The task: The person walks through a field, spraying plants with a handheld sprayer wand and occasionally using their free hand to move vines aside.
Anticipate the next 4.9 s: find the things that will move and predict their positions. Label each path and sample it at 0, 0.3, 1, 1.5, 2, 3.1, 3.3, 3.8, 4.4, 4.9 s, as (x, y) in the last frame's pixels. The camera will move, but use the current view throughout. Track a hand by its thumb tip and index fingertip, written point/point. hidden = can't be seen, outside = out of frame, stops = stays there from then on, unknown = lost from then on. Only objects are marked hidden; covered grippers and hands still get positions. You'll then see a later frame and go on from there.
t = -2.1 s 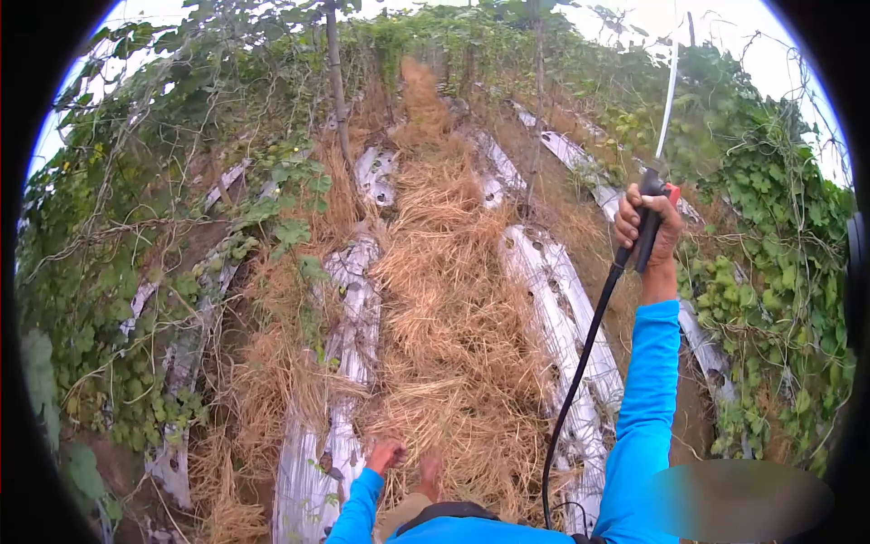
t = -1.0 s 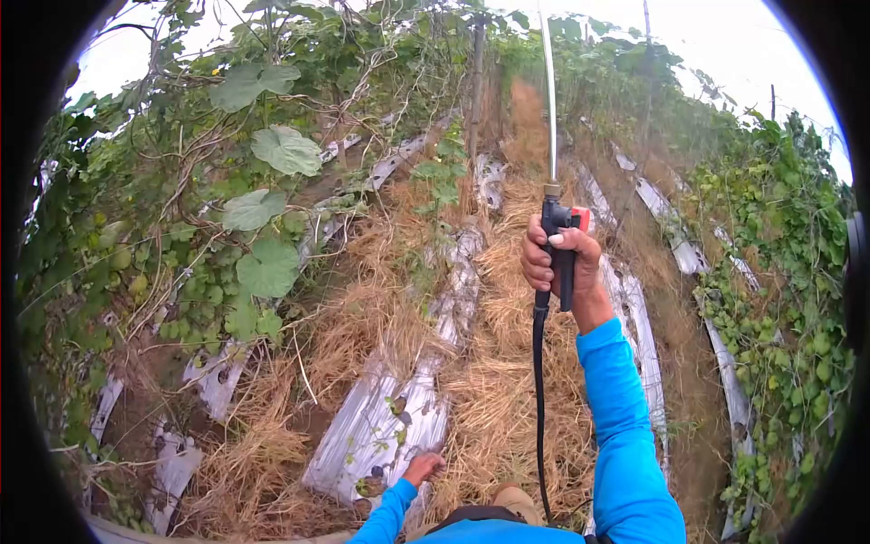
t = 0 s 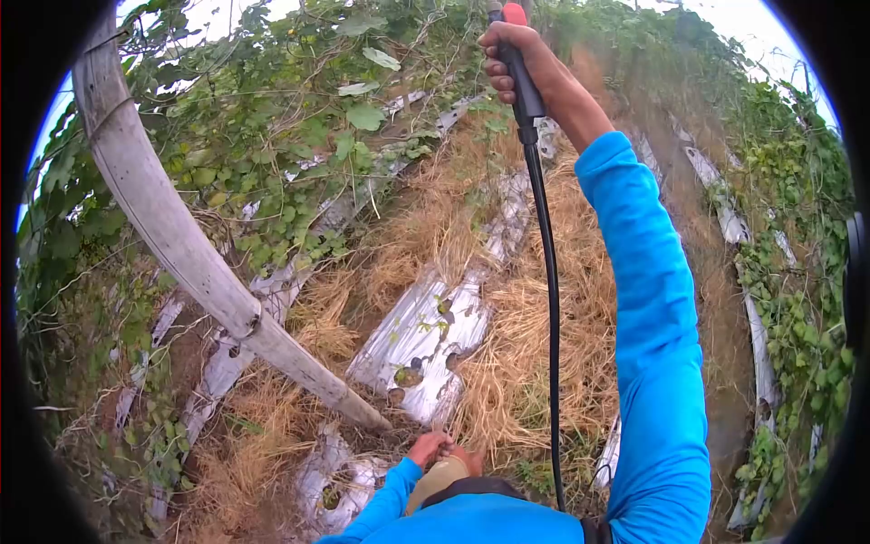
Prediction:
sprayer wand with black and red handle: (503, 27) (495, 28) outside hidden hidden hidden hidden hidden hidden hidden
left hand: (443, 434)/(450, 441) (442, 457)/(448, 463) outside outside outside unknown

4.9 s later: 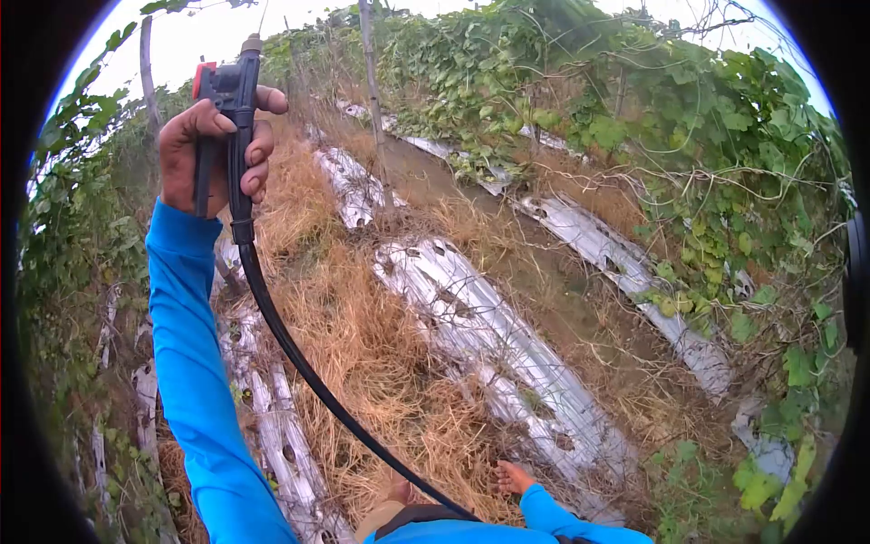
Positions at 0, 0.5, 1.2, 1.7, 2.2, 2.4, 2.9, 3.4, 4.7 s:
sprayer wand with black and red handle: (237, 88) (151, 271) hidden hidden hidden hidden hidden hidden hidden
left hand: (223, 118)/(283, 101) (171, 360)/(239, 294) unknown
right hand: (501, 461)/(499, 473) (545, 516)/(547, 525) outside outside outside outside outside outside unknown

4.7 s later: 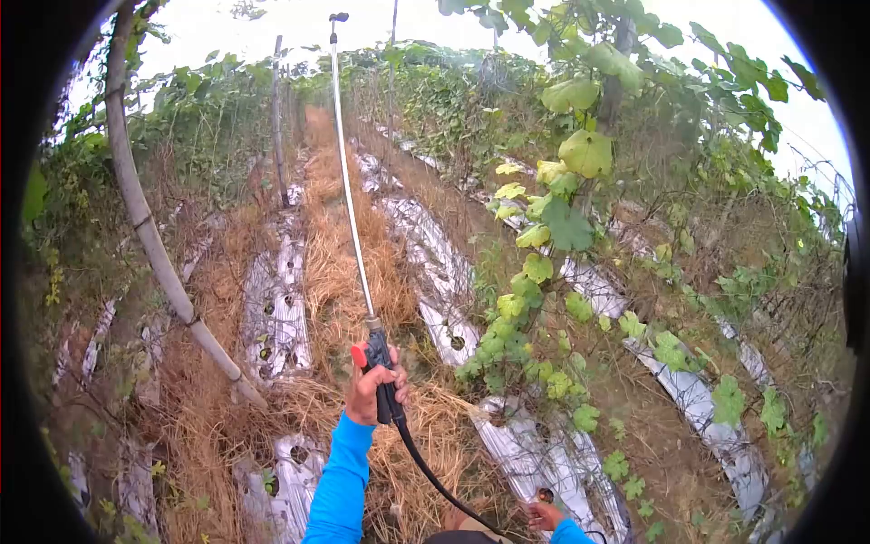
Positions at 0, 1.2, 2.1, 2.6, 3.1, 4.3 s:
sprayer wand with black and red handle: (377, 350) (834, 243) hidden hidden hidden hidden
left hand: (391, 375)/(393, 359) (830, 271)/(795, 276) unknown
right hand: (531, 504)/(527, 511) outside outside outside outside unknown

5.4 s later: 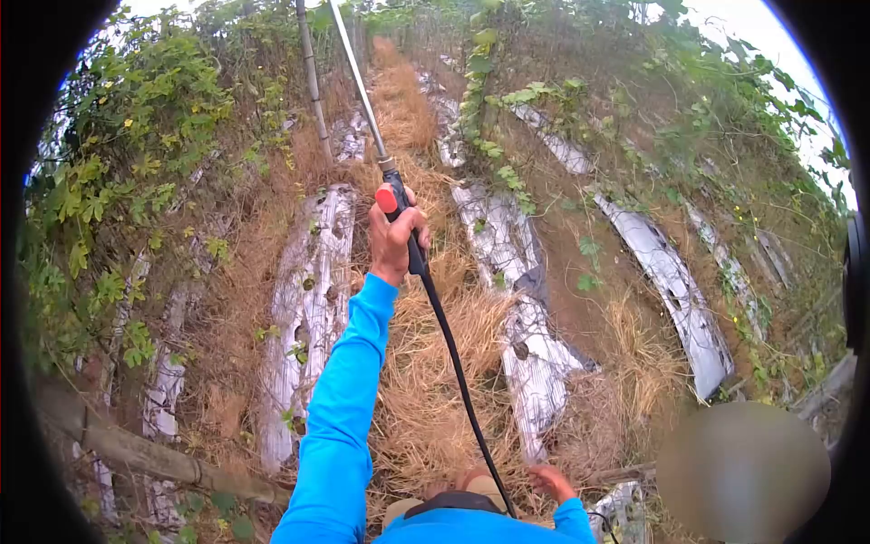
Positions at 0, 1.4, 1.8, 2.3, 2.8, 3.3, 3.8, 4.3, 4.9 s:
sprayer wand with black and red handle: (393, 190) outside hidden hidden hidden hidden hidden hidden hidden
left hand: (417, 212)/(411, 202) outside unknown
right hand: (536, 468)/(530, 470) outside outside unknown

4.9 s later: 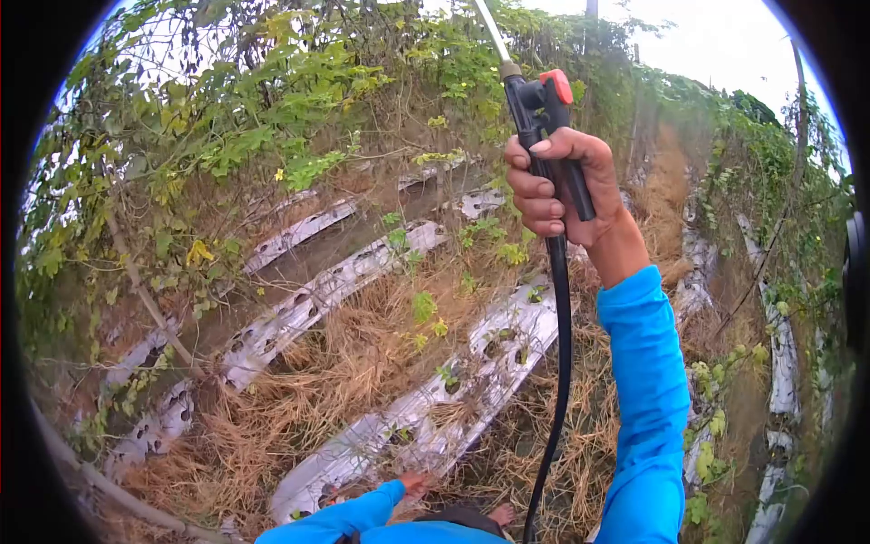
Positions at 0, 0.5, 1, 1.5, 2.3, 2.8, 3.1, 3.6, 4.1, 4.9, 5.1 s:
sprayer wand with black and red handle: (530, 102) (417, 98) hidden hidden hidden hidden hidden hidden hidden hidden hidden
left hand: (426, 477)/(426, 484) (371, 533)/(373, 539) outside outside outside outside outside outside unknown
right hand: (541, 147)/(538, 163) (411, 174)/(431, 196) unknown

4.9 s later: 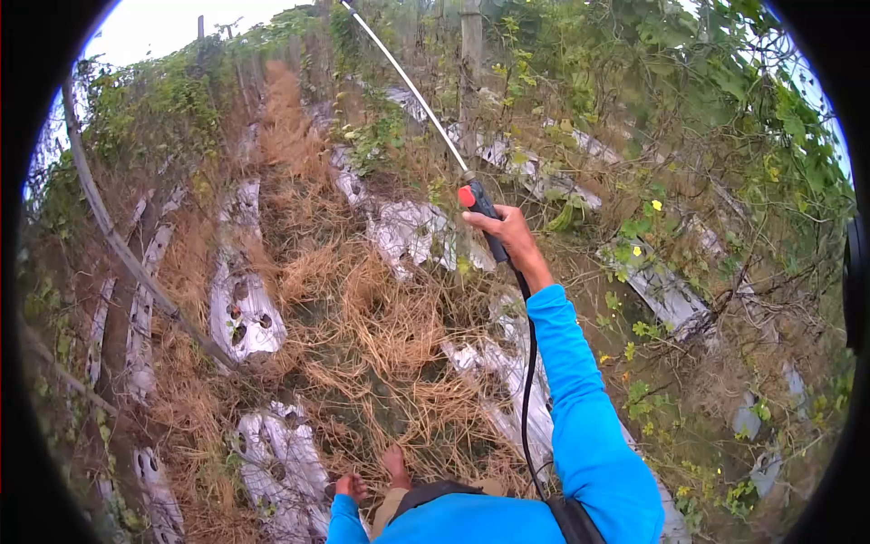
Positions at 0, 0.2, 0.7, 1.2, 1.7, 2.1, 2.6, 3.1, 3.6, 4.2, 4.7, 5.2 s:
sprayer wand with black and red handle: (474, 199) (513, 202) (720, 183) hidden hidden hidden hidden hidden hidden hidden hidden hidden
left hand: (348, 471)/(354, 477) (372, 492)/(375, 496) (392, 526)/(398, 529) outside outside outside outside outside outside outside outside unknown
right hand: (469, 218)/(479, 227) (509, 225)/(512, 233) (717, 214)/(688, 242) unknown

